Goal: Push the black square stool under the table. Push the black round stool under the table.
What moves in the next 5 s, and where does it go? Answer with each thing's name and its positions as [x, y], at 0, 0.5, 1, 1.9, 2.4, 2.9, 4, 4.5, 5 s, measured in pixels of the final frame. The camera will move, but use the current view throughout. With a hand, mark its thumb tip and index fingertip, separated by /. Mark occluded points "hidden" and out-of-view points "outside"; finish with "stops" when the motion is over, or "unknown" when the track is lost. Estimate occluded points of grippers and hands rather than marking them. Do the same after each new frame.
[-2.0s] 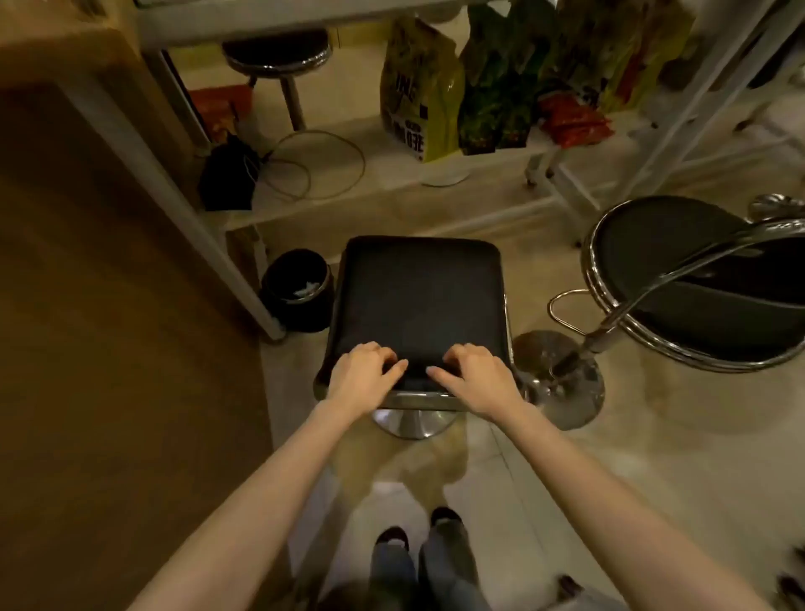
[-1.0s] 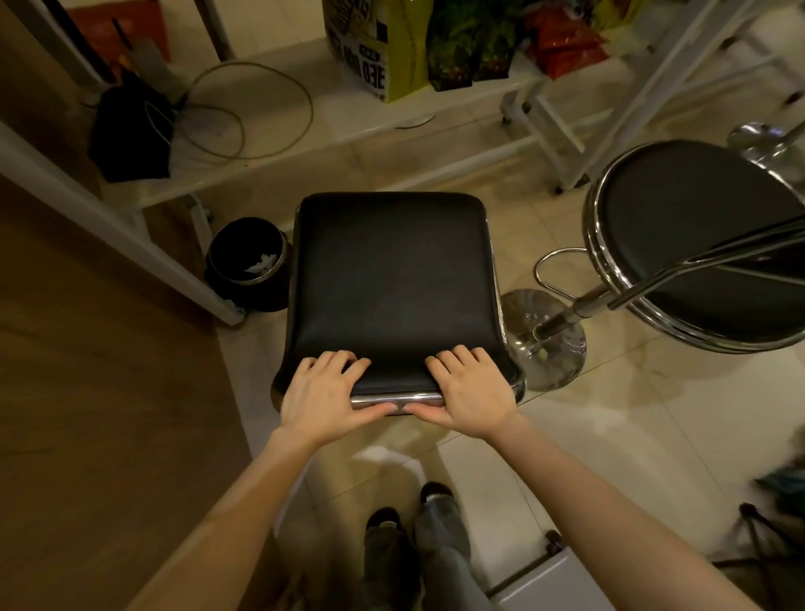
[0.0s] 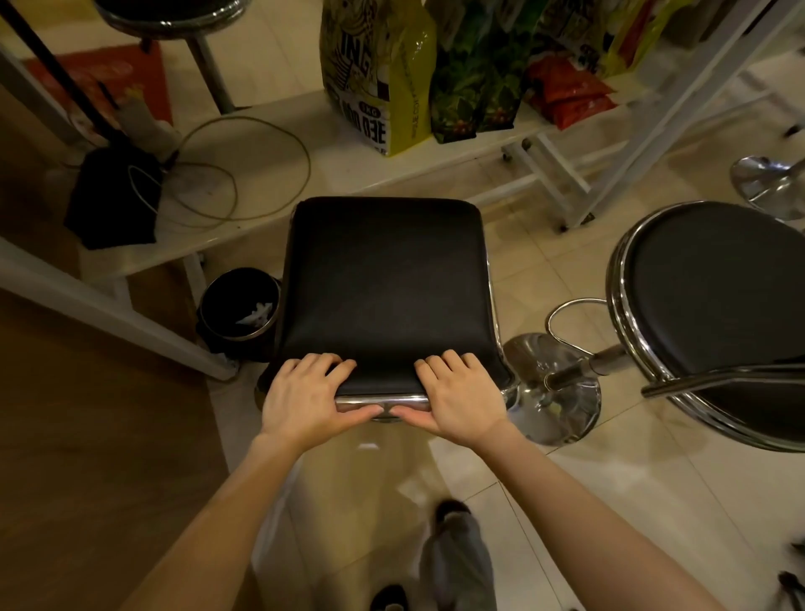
black square stool: [387, 300] [398, 295] [405, 290] [399, 294] [381, 288] stops
black round stool with chrome backrest: [727, 321] [727, 321] [727, 321] [727, 321] [727, 321] [727, 321] [730, 323] [719, 318] [692, 302]
left hand: [377, 404]/[345, 372] [413, 396]/[373, 376] [453, 379]/[405, 366] [451, 382]/[402, 357] [646, 287]/[615, 230] outside outside outside outside
right hand: [394, 398]/[425, 372] [430, 389]/[450, 356] [469, 368]/[469, 333] [464, 376]/[461, 332] [626, 300]/[633, 214] outside outside outside outside

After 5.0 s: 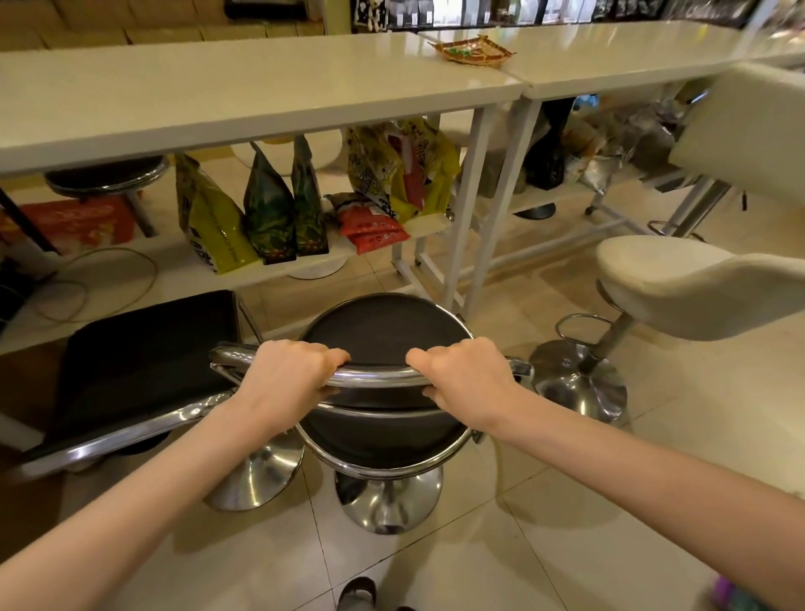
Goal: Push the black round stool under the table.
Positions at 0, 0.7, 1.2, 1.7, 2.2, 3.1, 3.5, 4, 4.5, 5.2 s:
black round stool with chrome backrest: [386, 382] [394, 352] [398, 332] [395, 321] [402, 319] [402, 291] [391, 259] [376, 231] [376, 228] [381, 224]
left hand: [347, 376]/[358, 346] [375, 337]/[374, 326] [376, 305]/[374, 292] [380, 293]/[378, 282] [398, 292]/[396, 279] [372, 271]/[369, 259] [358, 240]/[356, 226] [350, 208]/[348, 197] [361, 210]/[362, 199] [361, 210]/[358, 195]
right hand: [423, 377]/[415, 358] [447, 330]/[441, 308] [441, 299]/[435, 277] [442, 289]/[435, 270] [462, 290]/[438, 256] [440, 250]/[437, 241] [423, 223]/[423, 207] [419, 212]/[415, 188] [416, 201]/[413, 182] [414, 202]/[407, 181]

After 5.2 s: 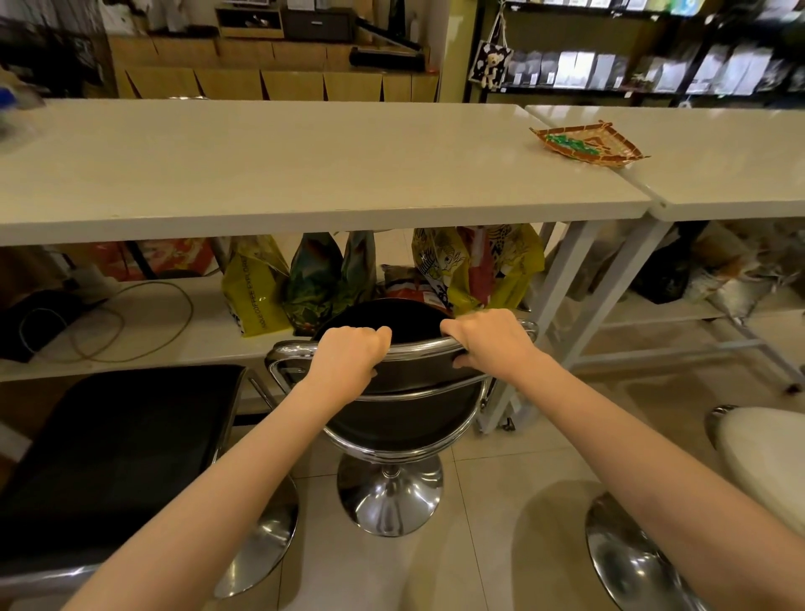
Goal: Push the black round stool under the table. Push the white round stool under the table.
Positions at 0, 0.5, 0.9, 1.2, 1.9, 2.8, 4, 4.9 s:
black round stool with chrome backrest: [396, 382] [415, 355] stops
white round stool with low back: [767, 460] [767, 460] [767, 460] [767, 460] [767, 460] outside outside [735, 360]
left hand: [373, 356]/[373, 339] [454, 374]/[448, 287] [716, 449]/[723, 355] outside outside outside outside outside
right hand: [451, 355]/[448, 325] [469, 378]/[488, 291] [717, 448]/[771, 363] outside outside outside outside outside

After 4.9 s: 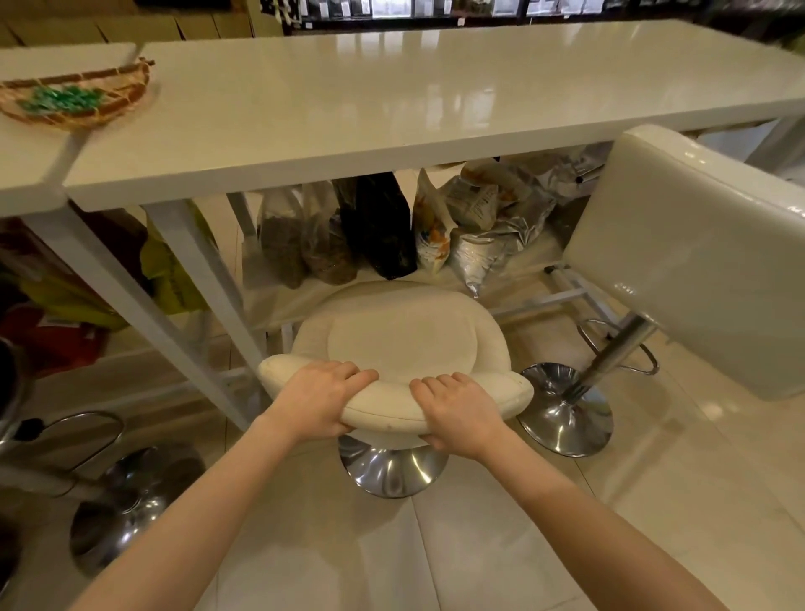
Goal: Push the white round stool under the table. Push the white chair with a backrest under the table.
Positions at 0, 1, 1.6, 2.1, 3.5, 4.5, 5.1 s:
white round stool with low back: [399, 350] [420, 346] [423, 346] [559, 352] stops
white chair with backrest and armrests: [692, 258] [692, 258] [692, 258] [692, 258] [726, 277] [725, 293] [705, 292]
left hand: [355, 422]/[373, 377] [436, 427]/[430, 376] [436, 435]/[427, 376] [602, 315]/[561, 268] outside outside outside
right hand: [435, 450]/[428, 401] [489, 414]/[468, 375] [483, 421]/[464, 368] [625, 331]/[643, 278] outside outside outside

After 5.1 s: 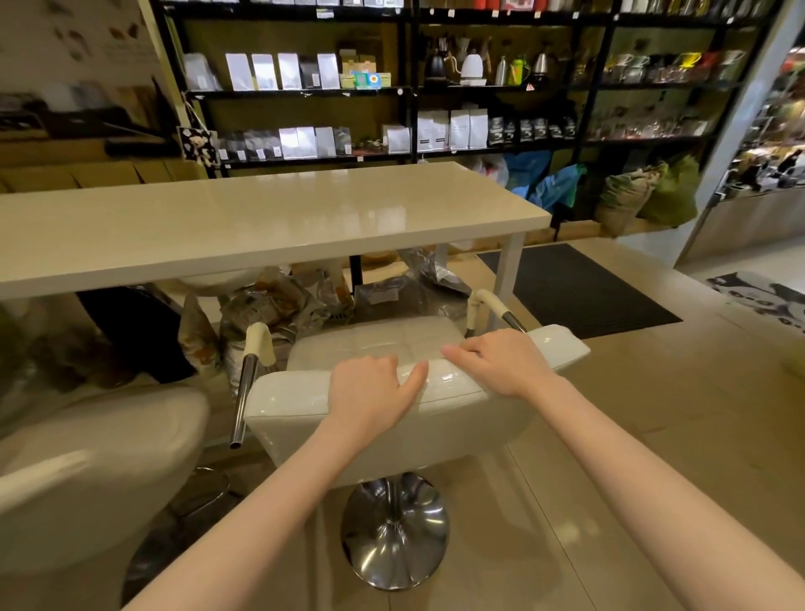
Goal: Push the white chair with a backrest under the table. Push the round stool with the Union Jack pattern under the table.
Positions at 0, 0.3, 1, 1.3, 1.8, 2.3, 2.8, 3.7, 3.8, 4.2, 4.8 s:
white chair with backrest and armrests: [405, 401] [425, 397] [446, 387] stops
left hand: [423, 356]/[389, 381] [430, 355]/[397, 375] [447, 338]/[414, 318] [571, 269]/[541, 239] [699, 198]/[678, 172] [658, 169]/[644, 154] [569, 148]/[559, 135] [449, 136]/[439, 129] [436, 136]/[425, 129] [396, 151]/[382, 145] [376, 173]/[364, 172]
right hand: [443, 344]/[451, 363] [448, 345]/[452, 352] [472, 318]/[466, 288] [581, 277]/[583, 255] [711, 212]/[725, 185] [676, 176]/[685, 155] [584, 149]/[586, 136] [460, 136]/[454, 125] [447, 138]/[439, 126] [404, 146]/[393, 135] [375, 169]/[362, 164]

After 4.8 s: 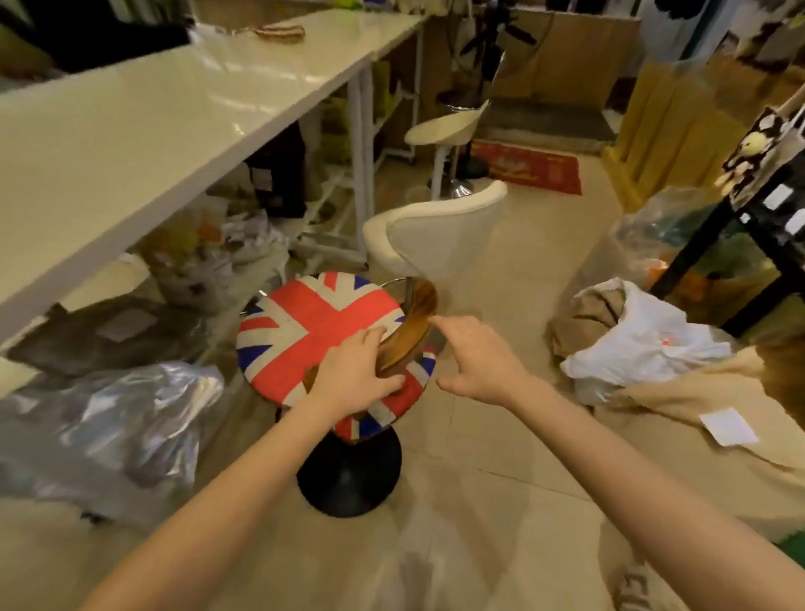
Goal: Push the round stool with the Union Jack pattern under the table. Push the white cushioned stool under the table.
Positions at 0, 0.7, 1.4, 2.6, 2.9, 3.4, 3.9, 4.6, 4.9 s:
Union Jack round stool: [333, 350] [332, 348] [324, 342] [254, 301] [255, 300] [256, 295] [256, 297] [249, 302] [249, 302]
left hand: [406, 373]/[384, 320] [411, 352]/[379, 352] [401, 344]/[369, 348] [314, 279]/[280, 289] [324, 268]/[291, 281] [331, 254]/[308, 260] [329, 258]/[299, 271] [419, 192]/[392, 173] [462, 198]/[437, 182]
right hand: [428, 375]/[427, 320] [409, 365]/[387, 338] [391, 360]/[376, 328] [308, 293]/[297, 271] [320, 281]/[304, 262] [331, 269]/[310, 253] [325, 272]/[299, 256] [409, 204]/[394, 169] [465, 201]/[453, 173]

